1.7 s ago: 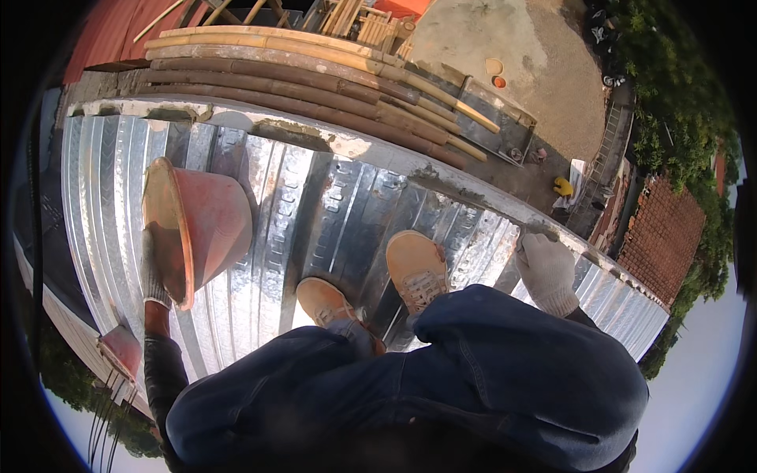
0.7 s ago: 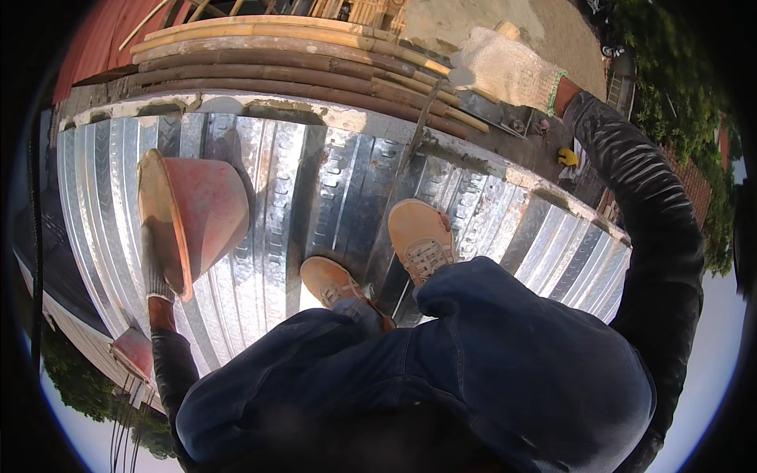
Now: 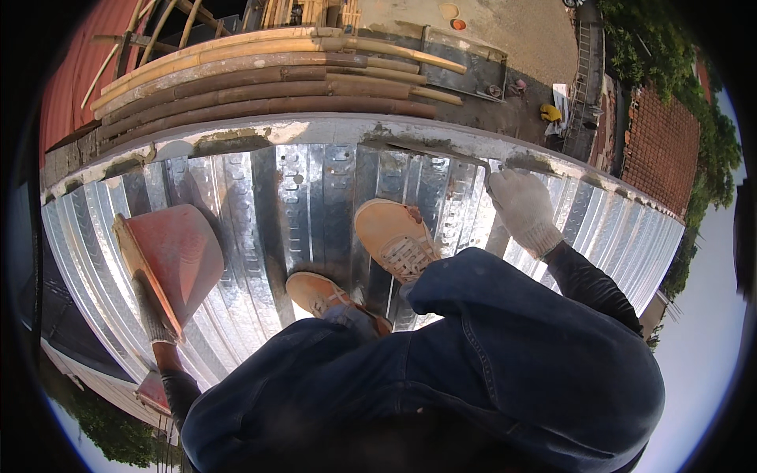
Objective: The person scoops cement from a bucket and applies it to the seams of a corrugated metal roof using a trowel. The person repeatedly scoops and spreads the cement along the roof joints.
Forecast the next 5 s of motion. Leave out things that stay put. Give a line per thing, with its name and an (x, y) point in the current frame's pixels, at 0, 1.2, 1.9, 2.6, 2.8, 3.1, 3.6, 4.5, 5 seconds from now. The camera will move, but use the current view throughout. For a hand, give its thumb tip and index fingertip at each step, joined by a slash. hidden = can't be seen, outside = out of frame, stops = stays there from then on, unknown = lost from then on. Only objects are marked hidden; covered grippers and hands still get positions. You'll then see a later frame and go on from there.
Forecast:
trowel with wooden handle: (447, 154) (475, 158) (510, 165) (496, 170) (506, 179) (483, 160) (443, 154) (435, 162) (450, 142)
right hand: (495, 196)/(499, 190) (513, 193)/(519, 189) (540, 195)/(544, 191) (535, 207)/(534, 200) (543, 215)/(545, 211) (518, 197)/(523, 193) (497, 190)/(504, 188) (491, 196)/(493, 191) (499, 175)/(505, 172)

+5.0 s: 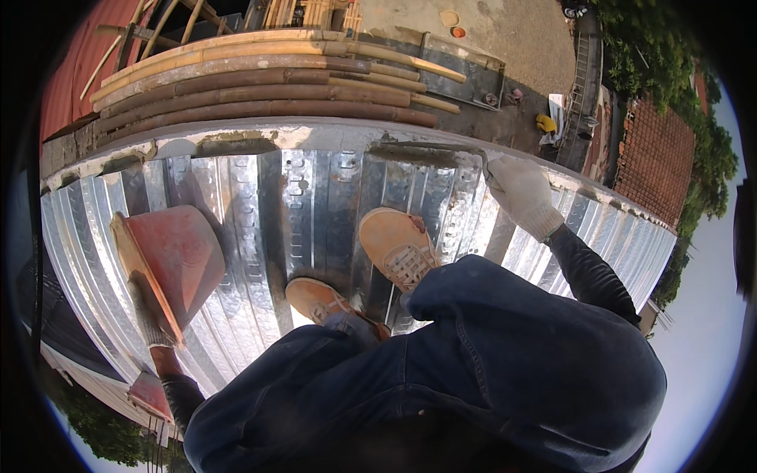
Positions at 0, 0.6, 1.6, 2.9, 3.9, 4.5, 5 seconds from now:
pink cement bucket: (168, 265) (170, 269) (165, 271) (159, 267) (155, 283) stops
trowel with wooden handle: (442, 147) (465, 155) (437, 164) (417, 154) (145, 310) (150, 271) (141, 304)
left hand: (132, 283)/(139, 272) (132, 285)/(143, 272) (127, 289)/(139, 272) (134, 284)/(146, 269) (331, 374)/(344, 380) stops
right hand: (492, 179)/(498, 177) (499, 198)/(507, 191) (448, 221)/(455, 228) (443, 184)/(454, 170) (146, 305)/(123, 295) (153, 265)/(131, 260) (138, 311)/(114, 293)

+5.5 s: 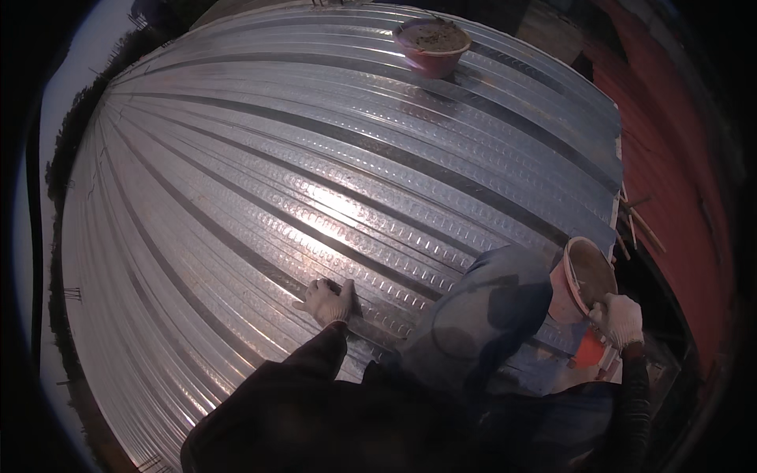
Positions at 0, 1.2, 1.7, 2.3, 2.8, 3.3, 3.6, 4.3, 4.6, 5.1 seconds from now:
pink cement bucket: (582, 280) (582, 280) (582, 280) (582, 280) (582, 280) (579, 286) (632, 301) (628, 235) (624, 228) (632, 239)
trowel with wooden handle: (591, 296) (638, 309) (607, 350) (580, 342) (560, 349) (572, 382) (595, 374) (676, 324) (662, 277) (628, 276)
left hand: (351, 283)/(327, 285) (450, 194)/(438, 201) (519, 175)/(511, 191) (543, 200)/(525, 206) (547, 194)/(529, 199) (581, 231)/(569, 234) (622, 251)/(622, 244) (634, 203)/(625, 203) (621, 197)/(612, 196) (631, 216)/(616, 212)
right hand: (594, 312)/(605, 309) (626, 355)/(630, 347) (583, 381)/(586, 380) (562, 369)/(567, 370) (539, 384)/(548, 377) (552, 403)/(554, 404) (570, 388)/(572, 389) (653, 318)/(647, 323) (683, 273)/(676, 266) (624, 310)/(623, 317)

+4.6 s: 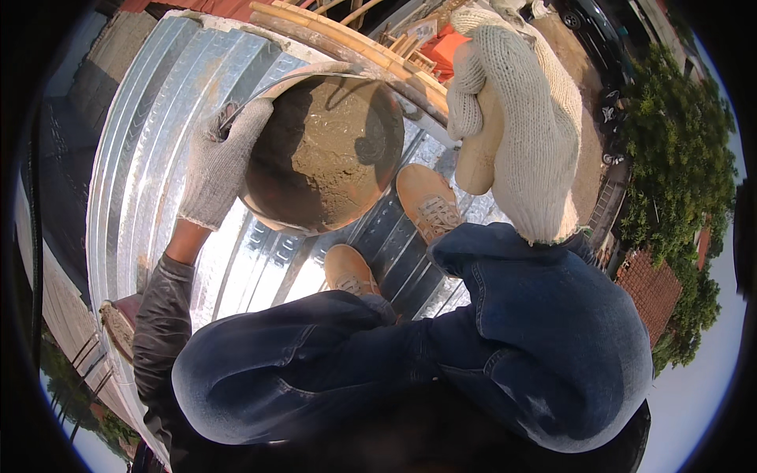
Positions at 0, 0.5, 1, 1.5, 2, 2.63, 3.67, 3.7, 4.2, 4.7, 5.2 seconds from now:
pink cement bucket: (322, 149) (347, 131) (353, 121) (337, 116) (349, 114) (337, 115) (337, 119) (342, 118) (353, 111) (362, 116) (365, 114)
trowel with wooden handle: (479, 136) (424, 104) (361, 139) (364, 125) (372, 140) (344, 102) (347, 134) (355, 122) (364, 136) (358, 167) (362, 163)
left hand: (261, 111)/(262, 121) (301, 92)/(292, 118) (334, 66)/(315, 83) (301, 58)/(295, 71) (315, 53)/(308, 68) (299, 63)/(292, 71) (318, 67)/(309, 72) (318, 72)/(309, 70) (327, 58)/(315, 71) (336, 62)/(321, 79) (331, 60)/(318, 84)
right hand: (518, 51)/(466, 32) (485, 161)/(494, 150) (399, 165)/(407, 153) (434, 152)/(426, 129) (442, 167)/(434, 147) (387, 146)/(377, 131) (424, 158)/(416, 144) (427, 156)/(416, 142) (435, 174)/(412, 155) (439, 204)/(409, 195) (417, 204)/(418, 187)

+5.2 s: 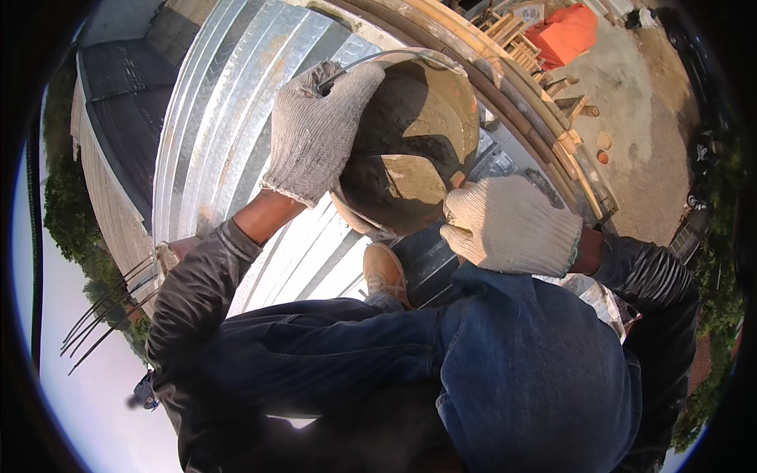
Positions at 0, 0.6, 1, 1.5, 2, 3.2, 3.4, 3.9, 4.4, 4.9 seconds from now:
pink cement bucket: (405, 142) (362, 138) (344, 143) (334, 144) (364, 149) (330, 57) (336, 49) (338, 48) (339, 53) (319, 71)
trowel with wooden handle: (405, 183) (550, 177) (539, 210) (564, 231) (549, 225) (473, 132) (462, 95) (351, 77) (335, 92) (525, 157)
left hand: (374, 73)/(365, 92) (293, 71)/(301, 73) (274, 72)/(284, 76) (267, 73)/(275, 76) (303, 105)/(295, 111) (284, 33)/(284, 28) (299, 20)/(295, 27) (300, 6)/(304, 23) (291, 12)/(296, 24) (254, 24)/(261, 17)
right hand: (450, 241)/(458, 220) (566, 244)/(572, 225) (556, 262)/(562, 254) (585, 285)/(587, 280) (572, 285)/(577, 277) (479, 192)/(493, 191) (497, 160)/(511, 154) (379, 125)/(373, 113) (371, 140)/(382, 130) (565, 221)/(564, 210)

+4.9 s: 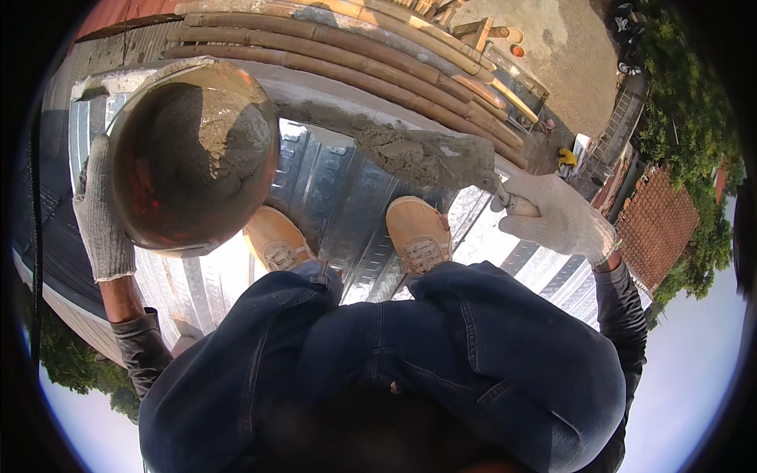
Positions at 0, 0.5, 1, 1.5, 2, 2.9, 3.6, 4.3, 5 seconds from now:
pink cement bucket: (193, 156) (177, 162) (173, 160) (173, 157) (178, 154) (267, 172) (241, 161) (189, 156) (178, 156)
trowel with wooden handle: (447, 162) (490, 191) (510, 213) (498, 194) (537, 219) (315, 177) (275, 222) (447, 190) (452, 207)
left hand: (104, 160)/(106, 142) (89, 162)/(98, 151) (90, 159)/(95, 146) (89, 156)/(95, 139) (95, 152)/(105, 138) (183, 141)/(202, 152) (130, 150)/(151, 140) (100, 152)/(121, 136) (99, 138)/(116, 128)
right hand: (509, 227)/(505, 204) (516, 236)/(521, 226) (542, 262)/(546, 254) (536, 227)/(534, 219) (564, 260)/(562, 249) (394, 253)/(386, 207) (352, 278)/(354, 250) (485, 255)/(484, 240) (480, 271)/(477, 256)

